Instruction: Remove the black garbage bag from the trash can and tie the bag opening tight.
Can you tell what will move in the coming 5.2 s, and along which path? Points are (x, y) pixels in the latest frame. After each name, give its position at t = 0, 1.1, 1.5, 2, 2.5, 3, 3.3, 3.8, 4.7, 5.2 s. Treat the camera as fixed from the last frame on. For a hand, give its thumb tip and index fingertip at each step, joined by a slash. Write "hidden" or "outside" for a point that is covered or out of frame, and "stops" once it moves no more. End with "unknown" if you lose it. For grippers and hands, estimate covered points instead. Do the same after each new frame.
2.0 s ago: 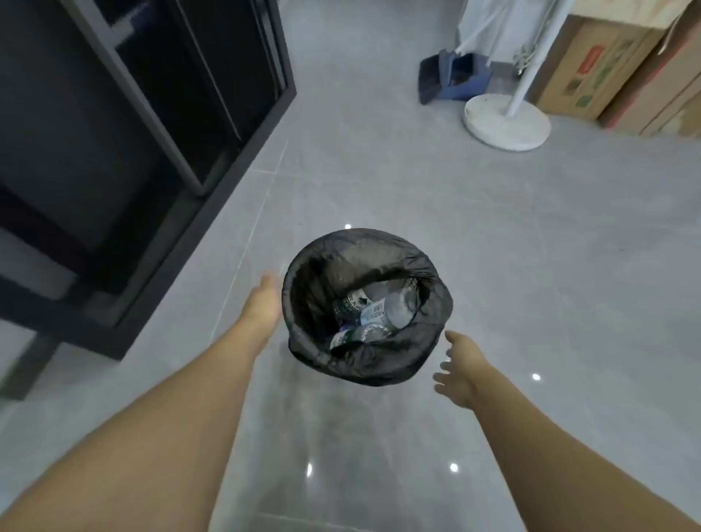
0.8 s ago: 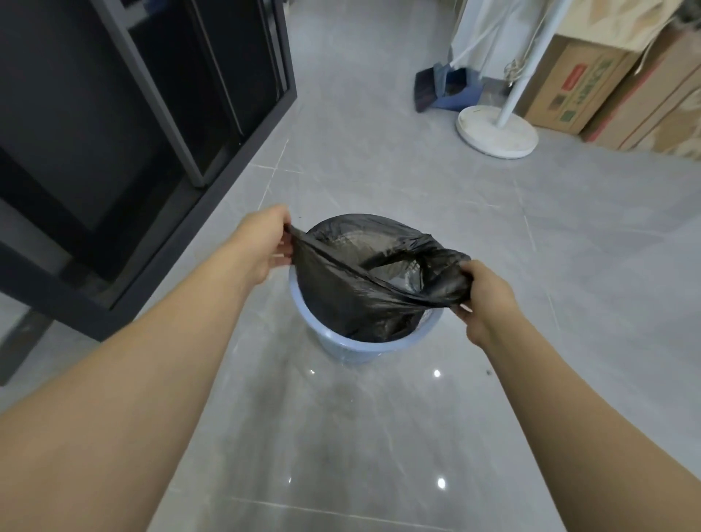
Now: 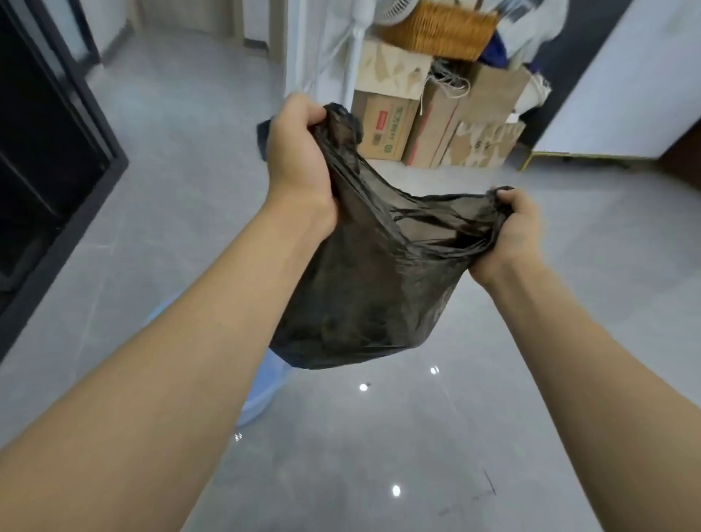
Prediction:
black garbage bag with bottles inside: (370, 274) (503, 419) (506, 441) (471, 451) (482, 457) (495, 436) (498, 433) (460, 439) (453, 470) (453, 459)
left hand: (333, 112)/(325, 124) (471, 431)/(498, 379) (469, 392)/(475, 384) (405, 433)/(396, 430) (441, 387)/(438, 378) (458, 429)/(464, 423) (458, 453)/(480, 457) (423, 411)/(429, 410) (448, 387)/(455, 399) (446, 391)/(458, 402)
right hand: (491, 193)/(487, 198) (642, 408)/(622, 390) (580, 464)/(582, 428) (535, 487)/(552, 503) (536, 478)/outside (576, 408)/(554, 388) (556, 397)/(546, 386) (465, 418)/(453, 417) (459, 417)/(448, 437) (460, 438)/(474, 443)

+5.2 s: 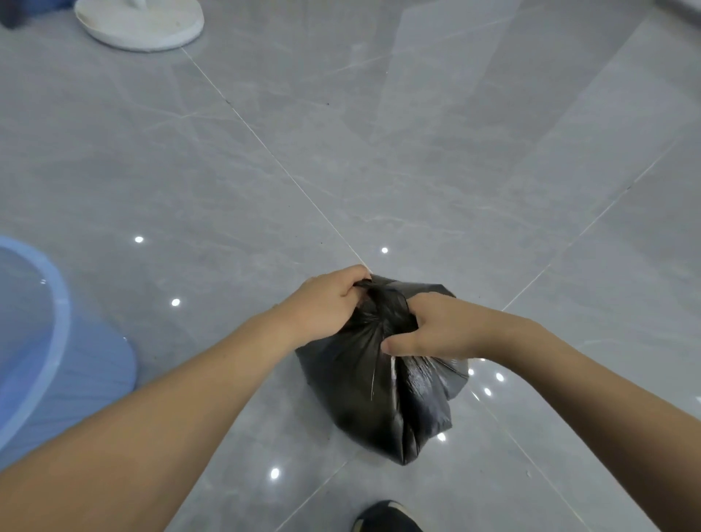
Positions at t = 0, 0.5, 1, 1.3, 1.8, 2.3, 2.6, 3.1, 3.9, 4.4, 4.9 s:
black garbage bag with bottles inside: (383, 371) (373, 373) (369, 328) (364, 375) (369, 360) (372, 371) (381, 374) (371, 356) (381, 370) (377, 374) (378, 376)
left hand: (357, 287)/(373, 297) (364, 281)/(375, 296) (362, 277)/(380, 279) (367, 290)/(381, 302) (364, 285)/(388, 293) (373, 300)/(375, 320) (384, 348)/(366, 312) (354, 336)/(363, 325) (358, 349)/(344, 356) (364, 331)/(376, 320) (362, 335)/(343, 309)
right hand: (383, 346)/(403, 344) (405, 326)/(404, 328) (416, 326)/(424, 326) (416, 324)/(411, 318) (412, 338)/(404, 341) (416, 335)/(403, 315) (405, 338)/(399, 336) (404, 346)/(426, 333) (401, 322)/(432, 316) (398, 341)/(415, 335) (401, 331)/(397, 318)

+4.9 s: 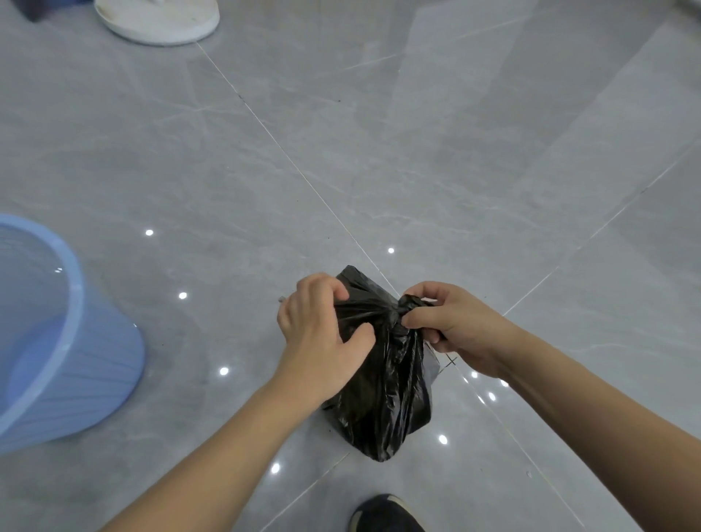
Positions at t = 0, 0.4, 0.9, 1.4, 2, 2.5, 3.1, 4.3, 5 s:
black garbage bag with bottles inside: (381, 367) (384, 366) (390, 365) (387, 363) (377, 358) (382, 361) (380, 365) (365, 350) (357, 333)
left hand: (366, 327)/(348, 300) (365, 332)/(356, 317) (369, 335)/(355, 322) (379, 335)/(364, 332) (341, 340)/(343, 316) (374, 317)/(372, 322) (382, 337)/(377, 332) (296, 339)/(307, 348) (377, 389)/(367, 397)
right hand: (405, 324)/(401, 311) (405, 312)/(394, 309) (405, 314)/(393, 304) (406, 315)/(397, 297) (399, 302)/(381, 298) (399, 302)/(385, 300) (391, 311)/(393, 316) (400, 328)/(448, 346) (385, 316)/(366, 313)

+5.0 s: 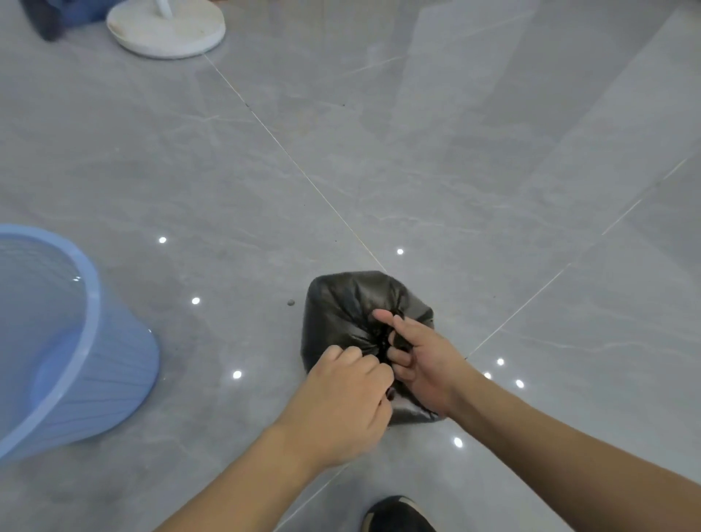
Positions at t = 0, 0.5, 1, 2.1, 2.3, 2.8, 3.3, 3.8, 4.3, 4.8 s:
black garbage bag with bottles inside: (365, 335) (363, 378) (381, 366) (391, 382) (384, 391) (370, 380) (370, 377) (362, 372) (363, 344) outside
left hand: (386, 390)/(375, 398) (337, 322)/(344, 327) (356, 322)/(367, 335) (358, 351)/(358, 330) (351, 352)/(352, 338) (334, 341)/(346, 319) (384, 370)/(376, 370) (319, 346)/(316, 374) (323, 307)/(329, 324) outside
right hand: (392, 317)/(374, 314) (361, 362)/(379, 374) (391, 349)/(394, 351) (396, 361)/(411, 360) (405, 369)/(396, 353) (404, 356)/(395, 366) (406, 348)/(399, 348) (393, 344)/(401, 349) (394, 321)/(393, 323) outside

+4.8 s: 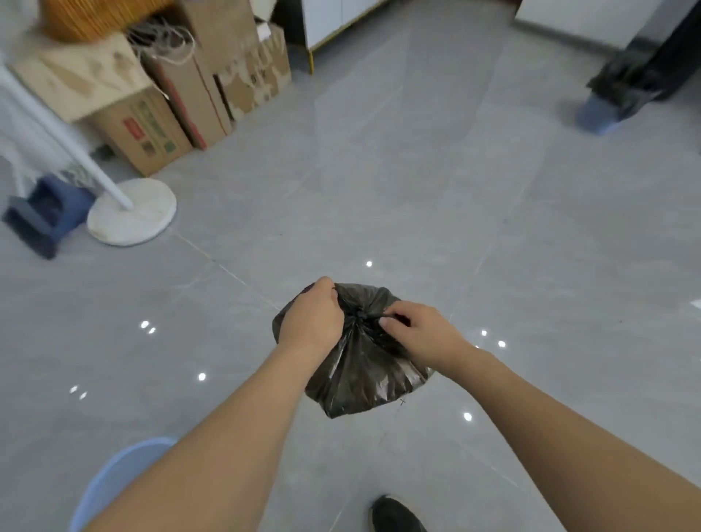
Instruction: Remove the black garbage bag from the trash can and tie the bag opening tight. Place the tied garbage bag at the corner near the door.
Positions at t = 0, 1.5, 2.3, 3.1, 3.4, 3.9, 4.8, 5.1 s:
black garbage bag with bottles inside: (359, 350) hidden outside outside outside outside (540, 0) (531, 17)

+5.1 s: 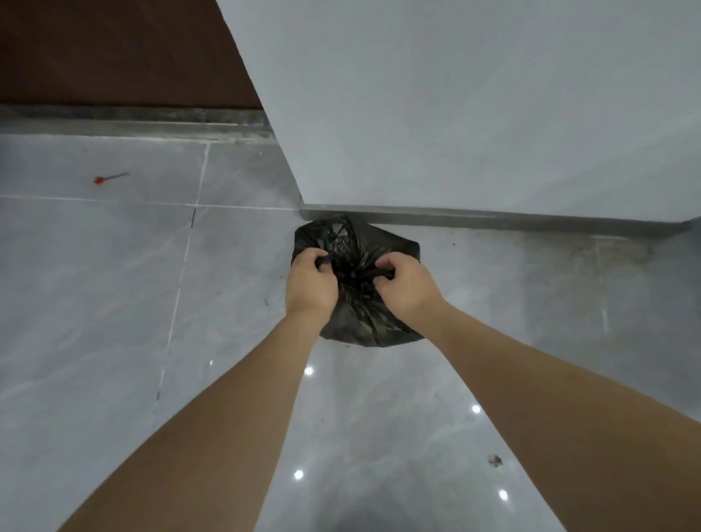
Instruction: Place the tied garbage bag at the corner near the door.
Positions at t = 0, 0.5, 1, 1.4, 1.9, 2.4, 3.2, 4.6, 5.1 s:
black garbage bag with bottles inside: (357, 282) (366, 298) stops
left hand: (322, 261)/(326, 254) outside unknown
right hand: (377, 278)/(375, 266) (632, 44)/(578, 26) unknown

